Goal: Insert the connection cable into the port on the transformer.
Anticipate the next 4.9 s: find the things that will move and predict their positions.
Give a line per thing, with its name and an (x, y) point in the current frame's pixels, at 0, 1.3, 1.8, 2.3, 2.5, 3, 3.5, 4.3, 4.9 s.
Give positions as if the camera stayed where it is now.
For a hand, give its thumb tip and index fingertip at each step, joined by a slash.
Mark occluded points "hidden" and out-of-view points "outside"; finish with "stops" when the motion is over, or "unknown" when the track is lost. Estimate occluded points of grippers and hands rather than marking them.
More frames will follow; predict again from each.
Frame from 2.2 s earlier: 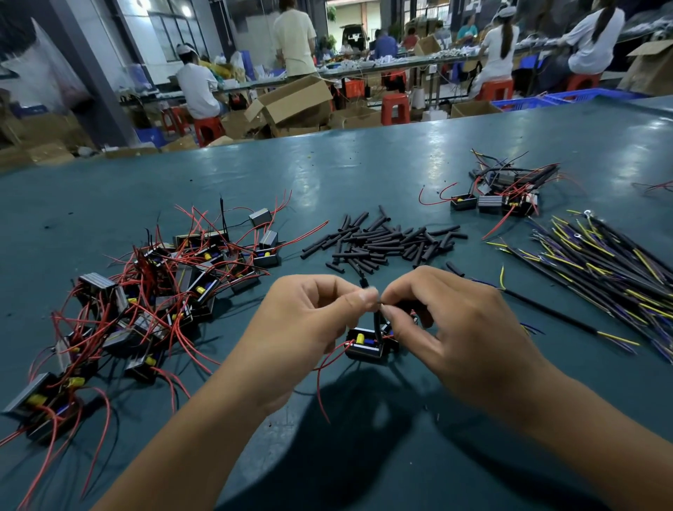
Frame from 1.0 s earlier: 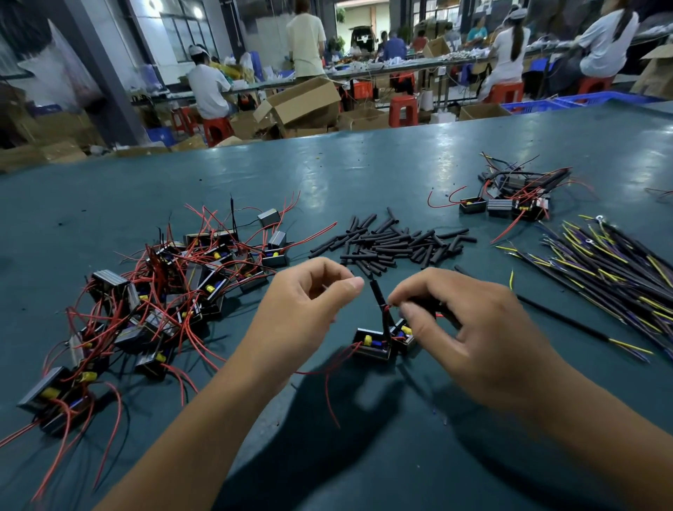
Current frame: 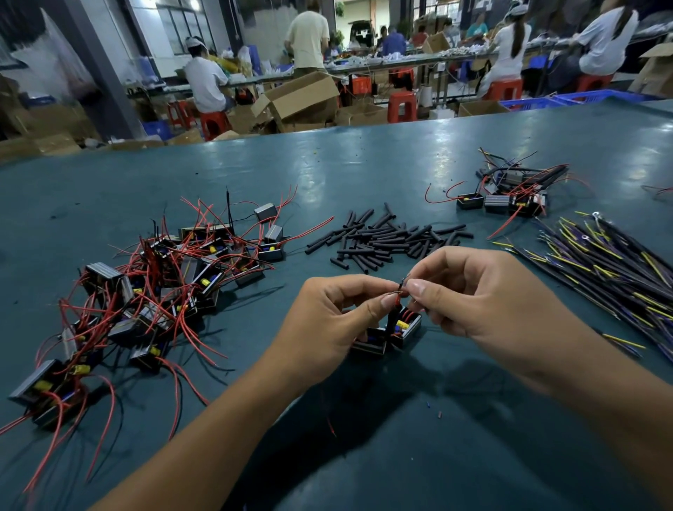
black connection cable: (410, 290) (424, 291) (427, 294) (427, 289) (427, 290) (424, 293) (426, 290) (406, 287) (407, 290)
left hand: (396, 299)/(406, 291) (397, 299)/(400, 299) (392, 294)/(401, 300) (400, 296)/(400, 302) (403, 297)/(400, 302) (400, 304)/(399, 305) (386, 291)/(388, 289) (392, 291)/(405, 300) (394, 296)/(402, 308)
right hand: (407, 285)/(405, 290) (411, 302)/(399, 291) (401, 295)/(397, 290) (405, 291)/(401, 290) (403, 292)/(399, 291) (407, 302)/(402, 296) (401, 295)/(401, 295) (403, 282)/(406, 291) (407, 290)/(408, 298)

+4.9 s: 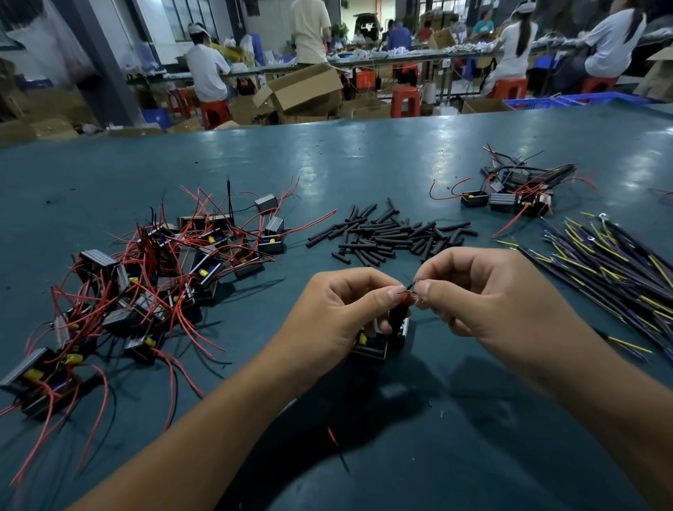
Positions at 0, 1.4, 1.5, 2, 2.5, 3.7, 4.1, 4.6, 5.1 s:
black connection cable: (413, 287) hidden hidden hidden (423, 299) (424, 303) (420, 307) (423, 309) (426, 309)
left hand: (399, 292)/(407, 305) (403, 305)/(398, 310) (401, 306)/(400, 310) (374, 269)/(390, 280) (401, 282)/(381, 297) (389, 293)/(376, 310) (381, 295)/(361, 315) (370, 303)/(377, 291) (381, 294)/(376, 300)
right hand: (413, 286)/(414, 295) (400, 296)/(404, 301) (400, 297)/(404, 303) (400, 291)/(406, 296) (394, 299)/(400, 307) (390, 309)/(396, 315) (387, 312)/(392, 318) (387, 312)/(395, 319) (389, 311)/(397, 317)

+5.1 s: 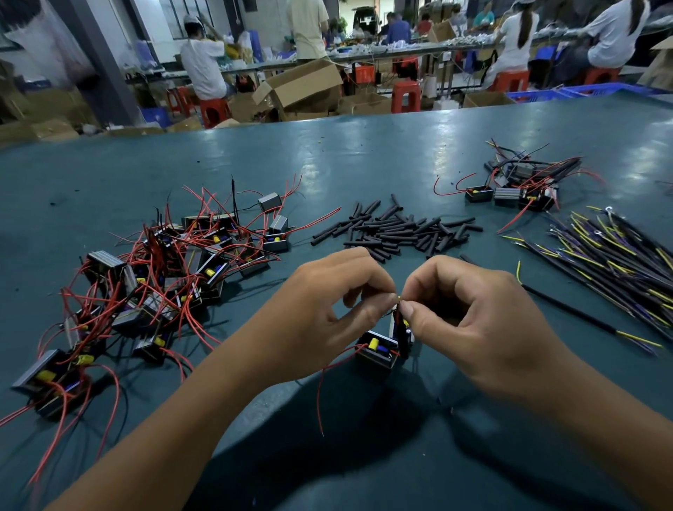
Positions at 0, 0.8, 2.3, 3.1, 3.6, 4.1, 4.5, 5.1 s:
pair of wired black transformers: (386, 346) (386, 346) (389, 345) (388, 345) (387, 344) (382, 350) (398, 331) (395, 344)
black connection cable: (436, 308) (435, 310) (441, 309) (439, 309) (439, 308) (432, 315) (430, 268) (461, 288)
left hand: (391, 293)/(386, 299) (383, 306)/(385, 316) (385, 315)/(390, 297) (384, 292)/(388, 291) (391, 302)/(388, 300) (394, 313)/(384, 328) (445, 326)/(411, 314) (410, 315)/(403, 303)
right hand: (400, 310)/(408, 316) (399, 312)/(406, 319) (405, 311)/(414, 316) (402, 312)/(408, 315) (402, 311)/(408, 316) (398, 321)/(402, 321) (426, 271)/(430, 264) (428, 293)/(423, 279)

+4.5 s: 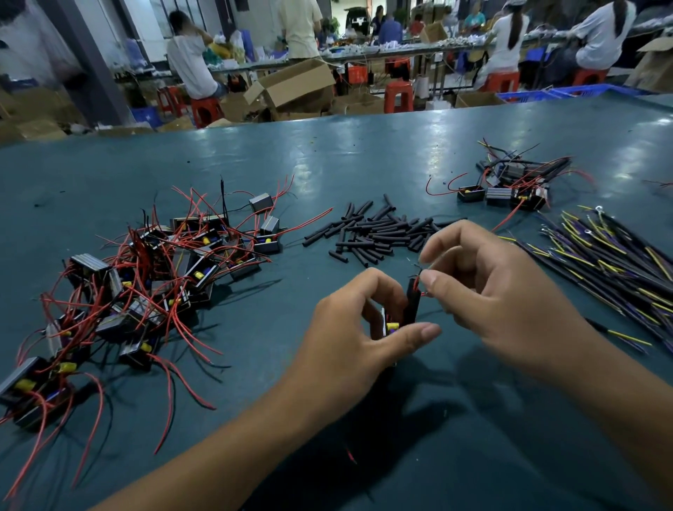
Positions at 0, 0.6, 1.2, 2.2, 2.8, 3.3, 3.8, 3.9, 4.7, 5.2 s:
pair of wired black transformers: (391, 335) (388, 348) (386, 351) (383, 373) (377, 364) (377, 365) (368, 365) (370, 366) (371, 363) hidden
black connection cable: (423, 270) (455, 290) (449, 297) (464, 287) (468, 288) (461, 292) (474, 300) (475, 300) (445, 297) (439, 303)
left hand: (439, 329)/(404, 317) (403, 318)/(396, 305) (400, 320)/(399, 315) (415, 319)/(406, 315) (407, 306)/(407, 318) (405, 312)/(405, 307) (396, 316)/(400, 310) (403, 319)/(413, 316) (396, 311)/(407, 324) (384, 319)/(382, 329)
right hand: (419, 273)/(424, 266) (421, 295)/(416, 281) (423, 292)/(417, 293) (440, 294)/(424, 273) (435, 290)/(421, 276) (430, 292)/(416, 277) (425, 301)/(424, 304) (427, 302)/(426, 304) (416, 307)/(414, 306) (416, 297)/(418, 304)

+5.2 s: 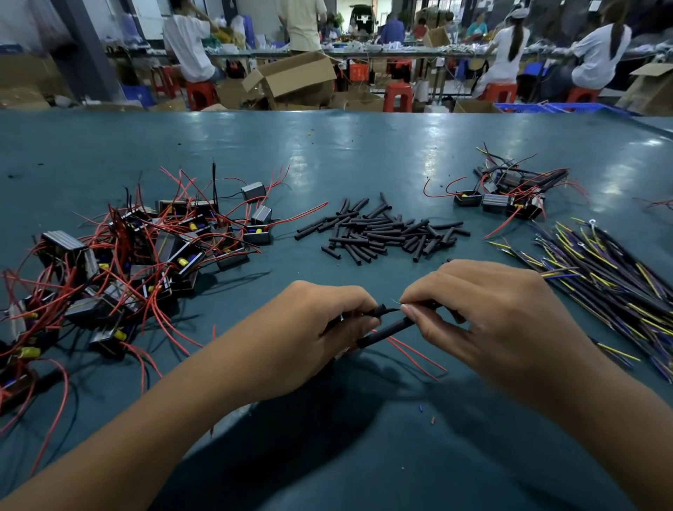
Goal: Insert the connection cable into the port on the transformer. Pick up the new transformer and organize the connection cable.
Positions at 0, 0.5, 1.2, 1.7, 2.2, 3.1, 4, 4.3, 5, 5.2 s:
pair of wired black transformers: hidden hidden hidden hidden hidden (334, 374) (361, 385) (385, 329) (468, 165) (488, 170)
black connection cable: (433, 306) (420, 315) (431, 301) (442, 298) (438, 302) (412, 228) (408, 232) (459, 188) (544, 70) (537, 66)
left hand: (375, 318)/(372, 329) (385, 315)/(386, 317) (385, 309)/(395, 307) (397, 316)/(391, 310) (386, 313)/(383, 310) (379, 287)/(373, 286) (337, 278)/(367, 276) (327, 277)/(358, 277) (335, 282)/(360, 285) (336, 283)/(361, 286)
right hand: (410, 298)/(412, 306) (413, 302)/(406, 308) (415, 306)/(411, 306) (415, 302)/(415, 305) (411, 303)/(419, 307) (389, 288)/(383, 289) (401, 287)/(408, 290) (446, 236)/(452, 240) (516, 82)/(526, 85) (521, 101)/(528, 103)

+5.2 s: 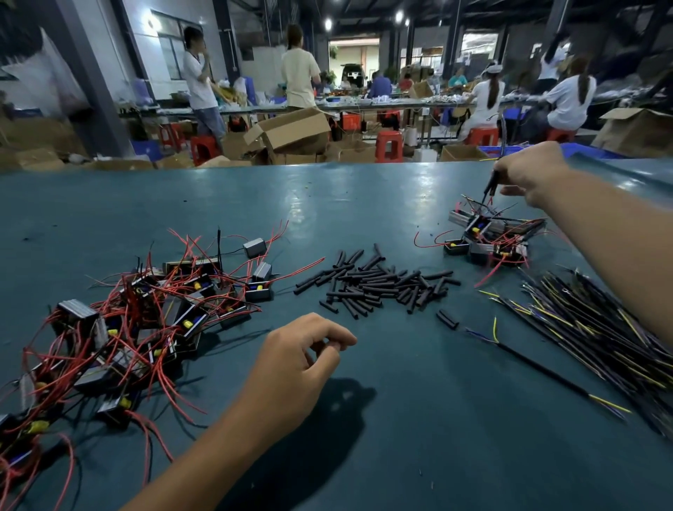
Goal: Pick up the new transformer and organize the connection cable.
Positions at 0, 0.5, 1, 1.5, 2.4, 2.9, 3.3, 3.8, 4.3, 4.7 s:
pair of wired black transformers: (471, 222) (488, 229) stops
black connection cable: (503, 137) (497, 213) stops
black transformer with red wires: hidden hidden hidden hidden (230, 349) (259, 356) (281, 351) (304, 402) (318, 405) (314, 415)
black transformer with red wires: hidden hidden hidden (207, 303) (227, 294) (389, 399) (430, 382) (468, 383) (470, 386) (465, 381)
left hand: (332, 343)/(355, 346) (336, 344)/(358, 347) (322, 343)/(341, 342) (210, 324)/(191, 308) (264, 306)/(244, 305) (425, 430)/(408, 396) (309, 366)/(303, 333) (327, 376)/(320, 371) (351, 368)/(336, 371) (338, 354)/(326, 369)
right hand: (494, 164)/(500, 164) (555, 191)/(566, 184) (420, 341)/(422, 347) (433, 342)/(435, 339) (430, 341)/(431, 343) (379, 366)/(380, 367) (411, 349)/(410, 375) (452, 353)/(447, 363) (480, 333)/(462, 332) (442, 385)/(446, 335)

